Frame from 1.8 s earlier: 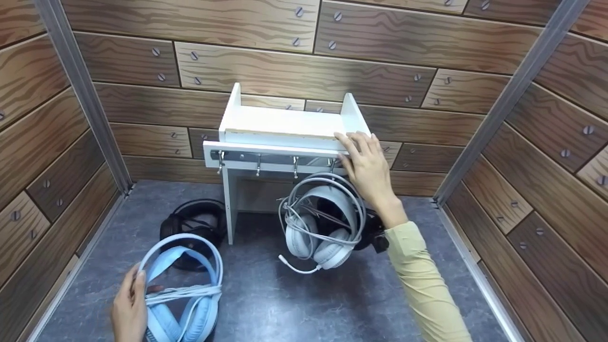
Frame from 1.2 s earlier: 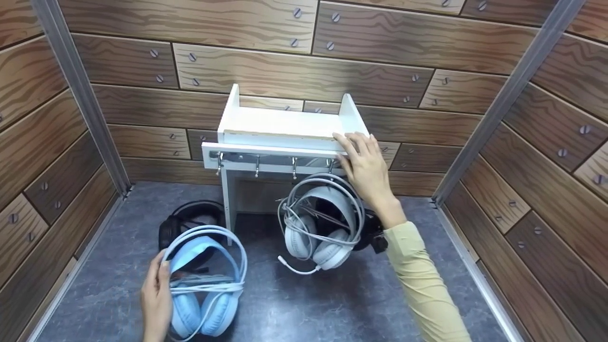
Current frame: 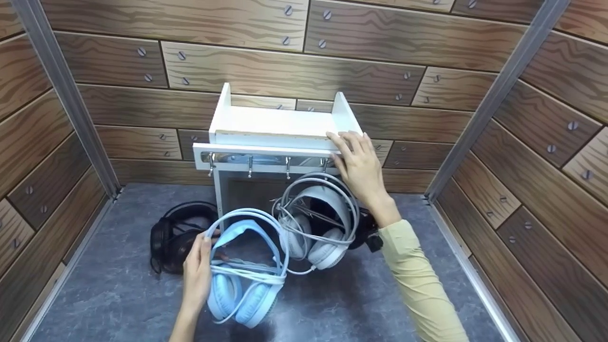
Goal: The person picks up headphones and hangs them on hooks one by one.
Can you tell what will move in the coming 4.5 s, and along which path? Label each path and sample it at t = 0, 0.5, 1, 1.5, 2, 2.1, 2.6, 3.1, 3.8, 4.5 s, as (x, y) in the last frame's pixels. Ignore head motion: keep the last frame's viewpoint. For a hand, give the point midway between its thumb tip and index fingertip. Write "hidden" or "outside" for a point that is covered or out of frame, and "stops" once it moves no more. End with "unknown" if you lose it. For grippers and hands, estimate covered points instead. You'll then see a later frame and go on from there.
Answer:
light blue headphones: (245, 269) (256, 254) (273, 240) (282, 232) (283, 231) (282, 230) (279, 228) (276, 227) stops
left hand: (226, 238) (235, 221) (255, 205) (266, 197) (262, 198) (261, 198) (263, 201) (266, 205) (246, 206) (195, 210)

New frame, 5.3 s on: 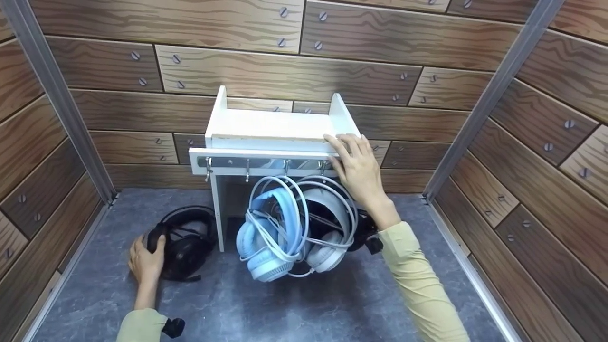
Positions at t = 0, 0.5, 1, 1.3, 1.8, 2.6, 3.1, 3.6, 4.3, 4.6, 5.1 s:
black headphones: (181, 243) (182, 243) (182, 247) (181, 248) (173, 248) (170, 247) (171, 249) (177, 257) (203, 261) (207, 260) (218, 252)
left hand: (166, 238) (169, 244) (173, 250) (171, 252) (162, 265) (160, 267) (159, 271) (161, 279) (184, 280) (186, 278) (195, 270)

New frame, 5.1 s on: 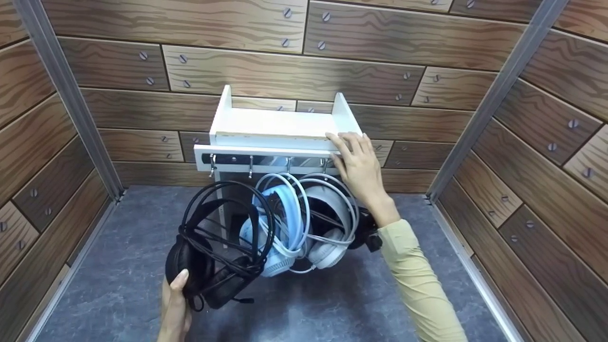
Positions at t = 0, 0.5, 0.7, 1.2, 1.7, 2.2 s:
black headphones: (220, 246) (228, 234) stops
left hand: (199, 264) (207, 251) (209, 248) (214, 244) (219, 246) (211, 242)

